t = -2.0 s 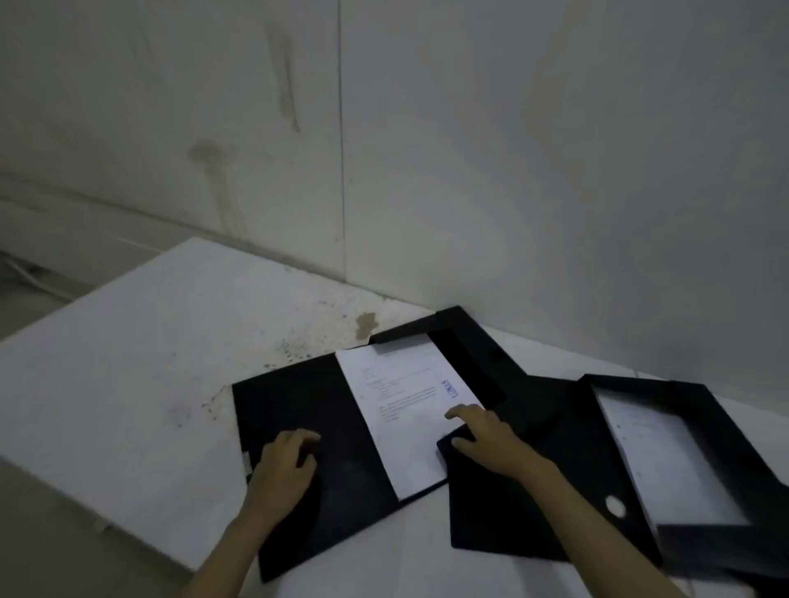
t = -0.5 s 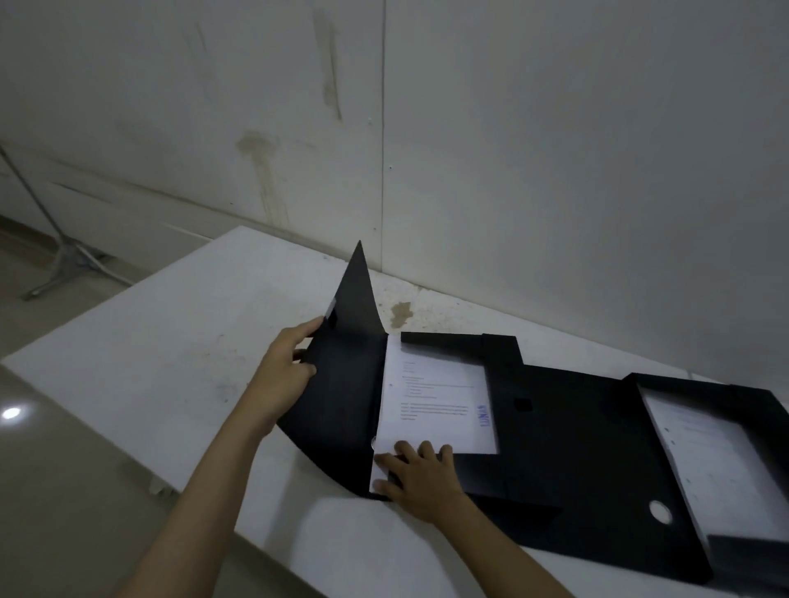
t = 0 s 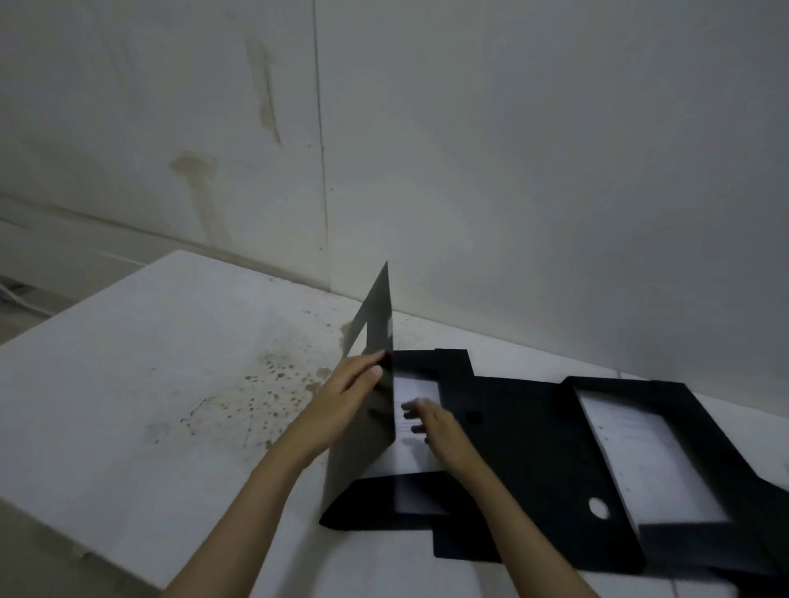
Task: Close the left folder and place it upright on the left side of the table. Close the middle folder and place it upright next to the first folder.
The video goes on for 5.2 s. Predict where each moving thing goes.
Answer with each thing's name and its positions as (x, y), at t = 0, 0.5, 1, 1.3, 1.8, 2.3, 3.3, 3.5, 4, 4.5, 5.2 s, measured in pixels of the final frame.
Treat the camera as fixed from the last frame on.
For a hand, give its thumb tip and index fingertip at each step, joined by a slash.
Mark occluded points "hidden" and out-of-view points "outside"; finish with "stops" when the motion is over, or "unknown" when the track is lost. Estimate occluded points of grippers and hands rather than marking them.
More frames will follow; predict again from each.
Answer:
black box folder: (392, 425) (419, 426) (413, 433) (410, 435) (324, 403) (130, 311) (102, 199) (116, 205) (129, 194) (114, 188) (138, 219)
left hand: (380, 367)/(388, 346) (410, 465)/(401, 420) (405, 477)/(397, 434) (372, 458)/(332, 435) (259, 437)/(242, 410) (14, 297)/(38, 290) (66, 196)/(38, 182) (87, 199)/(62, 183) (100, 192)/(75, 178) (83, 175)/(44, 155) (190, 253)/(202, 241)
right hand: (418, 401)/(399, 413) (478, 425)/(482, 399) (471, 460)/(487, 424) (469, 464)/(484, 427) (374, 376)/(380, 399) (173, 283)/(171, 283) (65, 154)/(80, 145) (74, 162)/(99, 153) (90, 159)/(110, 148) (88, 148)/(109, 137) (253, 241)/(251, 245)

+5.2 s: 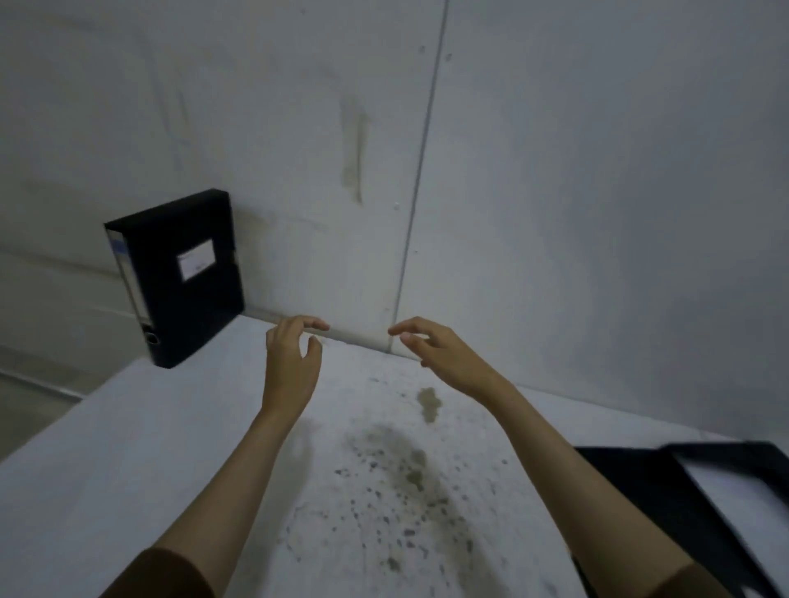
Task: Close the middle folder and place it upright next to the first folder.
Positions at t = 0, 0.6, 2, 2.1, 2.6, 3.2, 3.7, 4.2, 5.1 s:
black box folder: (697, 518) (697, 518) (723, 559) (725, 560) (713, 545) outside (775, 566) (741, 566) (732, 574)
left hand: (310, 342)/(328, 328) (481, 437)/(495, 435) (618, 574)/(579, 550) (611, 572)/(575, 548) (610, 526)/(592, 487) outside outside/(728, 558) outside/(713, 558) outside/(699, 558)
right hand: (402, 332)/(388, 334) (629, 512)/(603, 502) outside outside outside outside outside outside outside

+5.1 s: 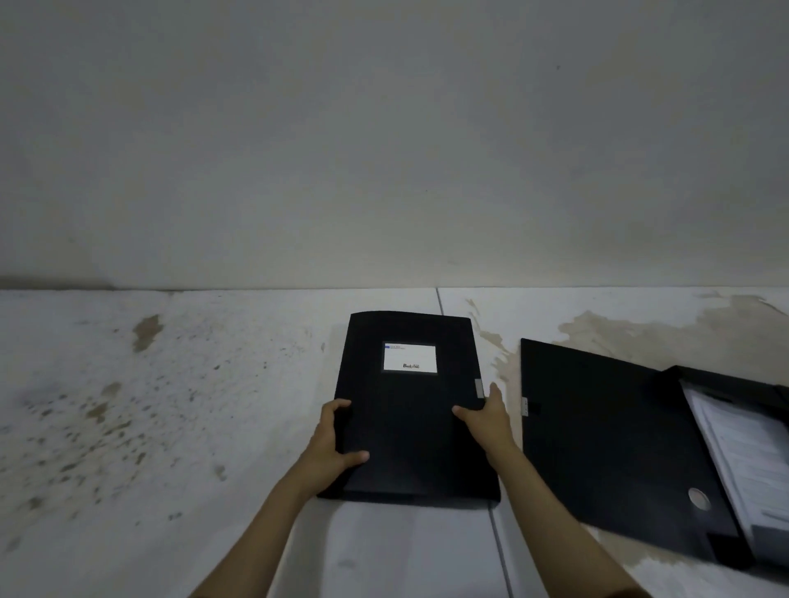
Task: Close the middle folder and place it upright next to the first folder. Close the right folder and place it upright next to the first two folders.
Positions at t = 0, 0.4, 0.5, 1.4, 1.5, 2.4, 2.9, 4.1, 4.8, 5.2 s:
black box folder: (411, 404) (235, 342) (141, 330) outside outside outside outside outside outside outside
left hand: (365, 456)/(349, 402) (116, 378)/(98, 364) outside outside outside outside outside outside outside outside/(9, 350)
right hand: (450, 409)/(477, 384) (278, 352)/(301, 306) (195, 347)/(222, 294) unknown

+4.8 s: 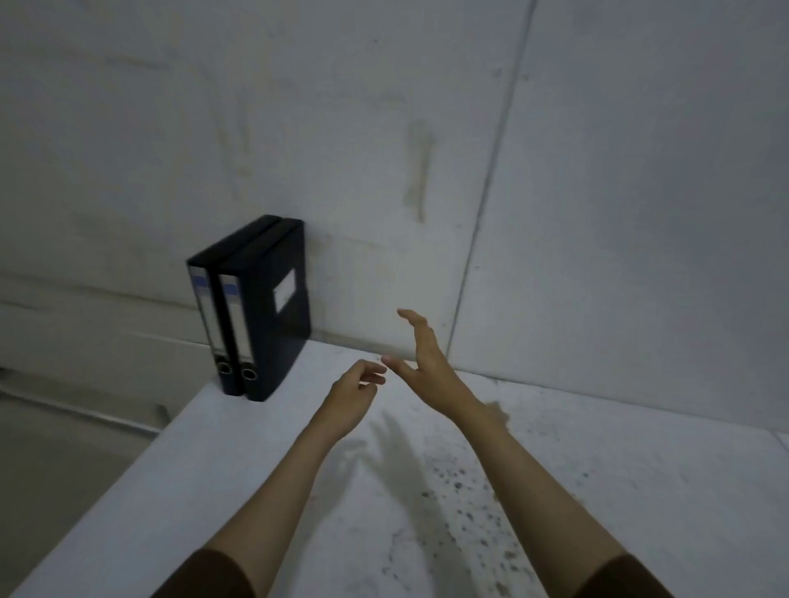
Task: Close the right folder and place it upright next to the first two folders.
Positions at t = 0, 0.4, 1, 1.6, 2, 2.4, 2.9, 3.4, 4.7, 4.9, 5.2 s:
left hand: (375, 389)/(391, 376) (555, 455)/(573, 451) (781, 524)/outside outside outside outside outside outside outside outside outside
right hand: (392, 358)/(406, 318) (641, 472)/(627, 465) outside outside outside outside outside outside outside outside outside

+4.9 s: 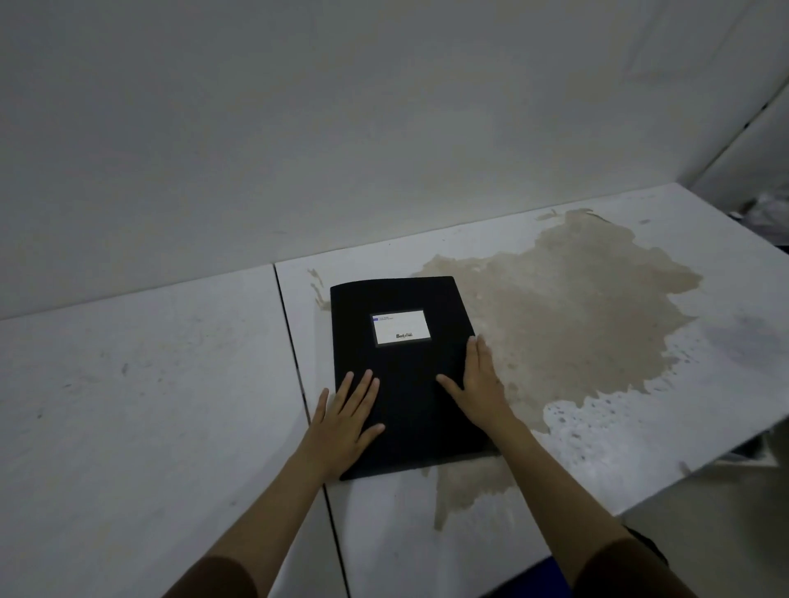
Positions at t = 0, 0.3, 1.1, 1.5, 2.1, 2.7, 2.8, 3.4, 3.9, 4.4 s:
black box folder: (412, 374) (407, 374) (305, 360) outside hidden hidden hidden hidden outside outside
left hand: (380, 423)/(373, 376) (381, 424)/(374, 377) (251, 431)/(183, 384) outside unknown
right hand: (437, 377)/(474, 338) (428, 381)/(468, 339) (346, 352)/(369, 328) outside unknown

